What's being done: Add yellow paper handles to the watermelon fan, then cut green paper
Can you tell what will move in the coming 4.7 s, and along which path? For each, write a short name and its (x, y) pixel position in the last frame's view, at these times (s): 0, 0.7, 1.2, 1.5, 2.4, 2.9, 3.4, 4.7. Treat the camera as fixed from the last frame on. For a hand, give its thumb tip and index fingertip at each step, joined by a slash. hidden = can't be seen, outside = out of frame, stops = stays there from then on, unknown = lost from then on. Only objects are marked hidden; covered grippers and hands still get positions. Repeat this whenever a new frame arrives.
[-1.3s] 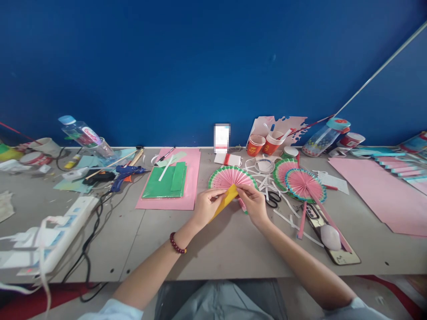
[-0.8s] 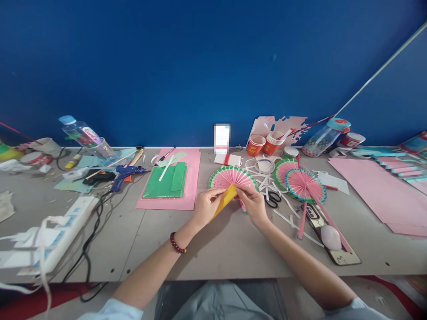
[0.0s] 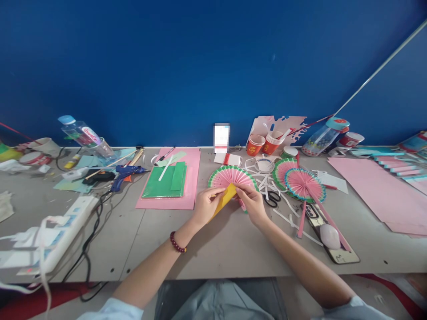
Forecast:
yellow paper strip: (225, 199) (230, 196) (236, 187) (236, 187) (240, 189) (236, 188) (235, 188) (221, 219)
left hand: (224, 192)/(227, 190) (227, 197)/(229, 190) (220, 190)/(222, 187) (220, 189)/(223, 187) (225, 196)/(227, 194) (221, 192)/(224, 190) (220, 191)/(222, 189) (228, 204)/(228, 209)
right hand: (237, 189)/(233, 184) (242, 185)/(241, 187) (255, 177)/(253, 180) (254, 178)/(253, 180) (256, 176)/(254, 179) (253, 177)/(253, 179) (251, 178)/(252, 180) (234, 193)/(237, 197)

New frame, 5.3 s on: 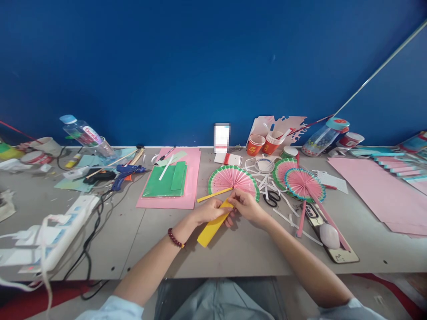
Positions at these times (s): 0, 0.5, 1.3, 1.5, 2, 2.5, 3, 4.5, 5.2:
yellow paper strip: (215, 224) (217, 221) (230, 194) (230, 189) (235, 185) (232, 182) (233, 180) (218, 212) (222, 197)
left hand: (235, 208)/(235, 218) (235, 211)/(234, 220) (229, 203)/(225, 206) (226, 196)/(222, 198) (223, 191)/(223, 192) (218, 185)/(219, 186) (216, 184)/(218, 183) (231, 197)/(235, 193) (227, 197)/(230, 189)
right hand: (228, 198)/(231, 204) (230, 197)/(233, 201) (244, 182)/(247, 186) (247, 180)/(249, 183) (254, 176)/(253, 178) (251, 177)/(249, 179) (252, 176)/(250, 179) (234, 191)/(235, 192) (233, 191)/(235, 188)

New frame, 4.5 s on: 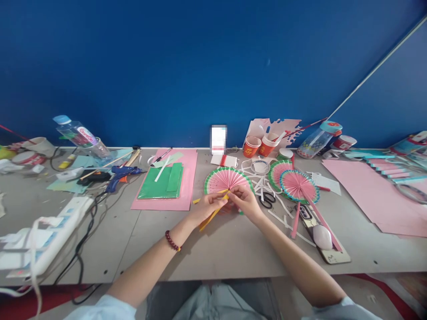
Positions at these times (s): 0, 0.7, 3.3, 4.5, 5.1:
yellow paper strip: (213, 213) (217, 199) (223, 195) stops
left hand: (227, 199)/(231, 194) (222, 198)/(226, 191) (218, 197)/(225, 193) stops

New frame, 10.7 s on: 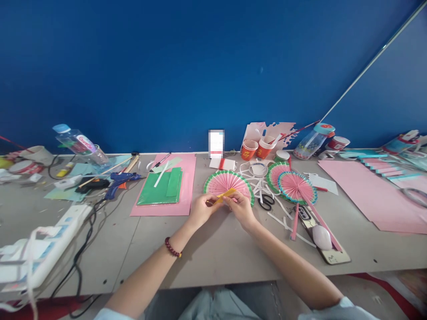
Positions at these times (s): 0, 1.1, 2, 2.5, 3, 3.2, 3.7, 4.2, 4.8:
yellow paper strip: (222, 197) (221, 196) (224, 194) (227, 194) stops
left hand: (224, 202)/(221, 202) (223, 200)/(220, 205) (223, 199)/(220, 205) (222, 200)/(221, 203) (222, 199)/(222, 205) (223, 200)/(222, 203) (223, 199)/(221, 204) (226, 204)/(226, 202) (226, 203)/(226, 211)

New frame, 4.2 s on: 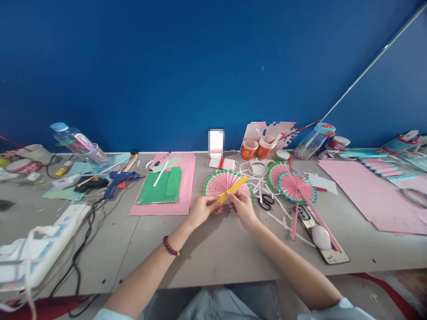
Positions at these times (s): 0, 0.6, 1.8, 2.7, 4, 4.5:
yellow paper strip: (231, 191) (229, 192) (230, 193) (216, 193) (217, 192) (207, 217)
left hand: (225, 204)/(226, 202) (226, 202)/(226, 211) (221, 198)/(224, 200) (214, 191)/(213, 187) (205, 190)/(210, 189) (223, 204)/(226, 213)
right hand: (227, 192)/(230, 198) (225, 194)/(226, 199) (244, 181)/(239, 181) (228, 191)/(227, 191) (237, 190)/(232, 189) (227, 204)/(222, 208)

